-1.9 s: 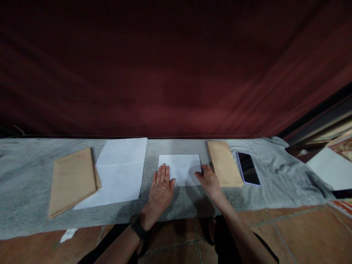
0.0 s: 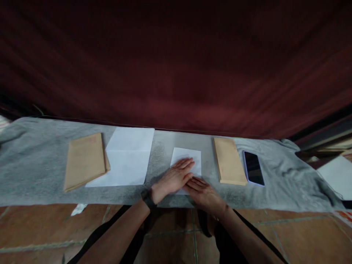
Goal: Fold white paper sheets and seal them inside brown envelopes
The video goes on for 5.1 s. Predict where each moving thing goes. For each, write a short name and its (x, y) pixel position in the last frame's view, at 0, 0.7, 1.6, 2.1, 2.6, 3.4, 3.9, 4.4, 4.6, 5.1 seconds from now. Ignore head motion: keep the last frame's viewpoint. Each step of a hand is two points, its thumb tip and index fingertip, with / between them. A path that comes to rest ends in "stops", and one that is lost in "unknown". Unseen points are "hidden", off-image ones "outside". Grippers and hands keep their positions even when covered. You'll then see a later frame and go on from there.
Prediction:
left hand: (191, 173)/(195, 164) (191, 159)/(194, 151) (177, 187)/(183, 183) (170, 185)/(181, 181) (166, 182)/(180, 179) (172, 192)/(182, 177) (169, 183)/(181, 179) (203, 173)/(206, 165) (200, 167)/(203, 158) (167, 174)/(176, 166)
right hand: (191, 194)/(181, 187) (191, 198)/(182, 191) (201, 187)/(192, 184) (202, 189)/(193, 183) (193, 191)/(188, 179) (192, 175)/(190, 163) (198, 193)/(190, 180) (197, 194)/(188, 178) (195, 194)/(188, 179) (198, 188)/(191, 183)

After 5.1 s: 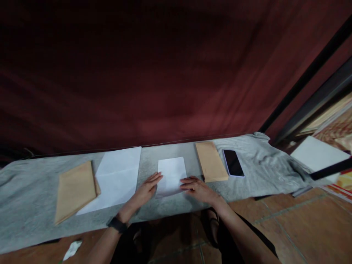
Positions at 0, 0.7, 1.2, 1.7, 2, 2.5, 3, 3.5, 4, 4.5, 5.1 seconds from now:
left hand: (156, 186)/(164, 177) (161, 193)/(162, 194) (163, 176)/(163, 179) (161, 174)/(162, 178) (161, 171)/(162, 174) (161, 170)/(160, 171) (161, 169)/(160, 171) (162, 169)/(161, 170) (162, 170)/(161, 171) (163, 169)/(160, 169) (183, 176)/(182, 166)
right hand: (185, 193)/(179, 189) (186, 186)/(185, 190) (188, 175)/(189, 179) (186, 171)/(188, 174) (186, 169)/(188, 172) (186, 166)/(189, 168) (185, 166)/(190, 165) (167, 180)/(167, 169) (171, 180)/(169, 171) (176, 176)/(178, 166) (179, 180)/(178, 167)

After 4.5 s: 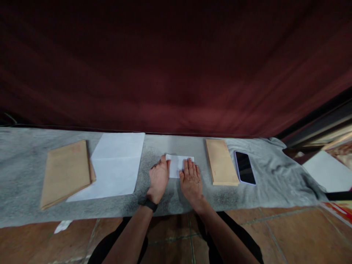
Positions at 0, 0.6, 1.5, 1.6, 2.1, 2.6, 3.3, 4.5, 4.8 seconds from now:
left hand: (168, 162)/(164, 162) (191, 174)/(190, 162) (177, 170)/(173, 158) (176, 171)/(174, 159) (175, 169)/(171, 158) (182, 177)/(181, 164) (178, 179)/(179, 167) (194, 177)/(198, 169) (192, 166)/(195, 158)
right hand: (182, 173)/(185, 162) (184, 177)/(184, 163) (185, 173)/(187, 161) (180, 173)/(181, 162) (185, 169)/(189, 158) (192, 170)/(193, 159) (185, 178)/(186, 165) (172, 196)/(176, 180) (173, 195)/(178, 178)

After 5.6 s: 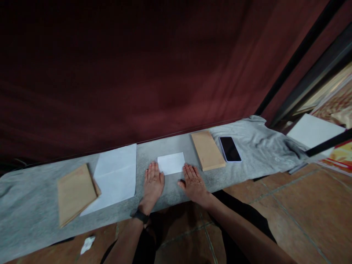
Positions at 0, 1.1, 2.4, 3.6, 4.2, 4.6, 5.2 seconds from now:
left hand: (162, 174)/(158, 163) (170, 167)/(167, 157) (164, 169)/(160, 160) (163, 166)/(155, 156) (159, 171)/(154, 156) (179, 177)/(177, 165) (168, 174)/(166, 163)
right hand: (178, 182)/(183, 167) (176, 168)/(178, 158) (176, 171)/(179, 159) (176, 160)/(175, 161) (184, 168)/(186, 169) (183, 165)/(185, 163) (174, 175)/(173, 163)

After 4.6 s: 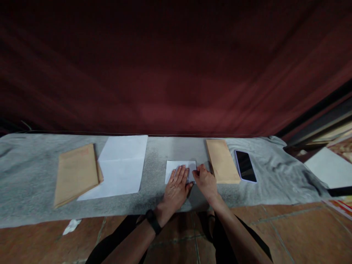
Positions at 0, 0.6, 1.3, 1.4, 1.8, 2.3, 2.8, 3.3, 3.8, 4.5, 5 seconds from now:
left hand: (189, 183)/(188, 170) (177, 177)/(176, 164) (174, 174)/(170, 162) (174, 175)/(169, 163) (173, 174)/(169, 162) (186, 183)/(183, 169) (180, 182)/(181, 169) (180, 183)/(181, 169) (173, 182)/(173, 168) (184, 179)/(186, 165) (178, 174)/(177, 162)
right hand: (195, 171)/(196, 170) (183, 179)/(185, 166) (188, 176)/(190, 164) (184, 179)/(184, 166) (183, 180)/(183, 167) (186, 179)/(184, 167) (190, 178)/(189, 166) (190, 180)/(189, 167) (184, 189)/(187, 173) (182, 176)/(182, 164) (186, 176)/(188, 164)

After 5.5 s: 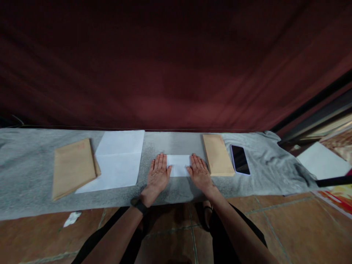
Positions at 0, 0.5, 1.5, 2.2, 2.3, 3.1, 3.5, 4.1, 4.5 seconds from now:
left hand: (169, 167)/(165, 156) (174, 173)/(174, 160) (172, 178)/(166, 166) (172, 180)/(173, 167) (173, 180)/(174, 167) (170, 177)/(168, 164) (87, 168)/(62, 168) (76, 180)/(54, 184) unknown
right hand: (188, 168)/(191, 157) (183, 172)/(183, 160) (186, 177)/(188, 164) (176, 177)/(176, 166) (179, 176)/(180, 164) (180, 172)/(182, 160) stops

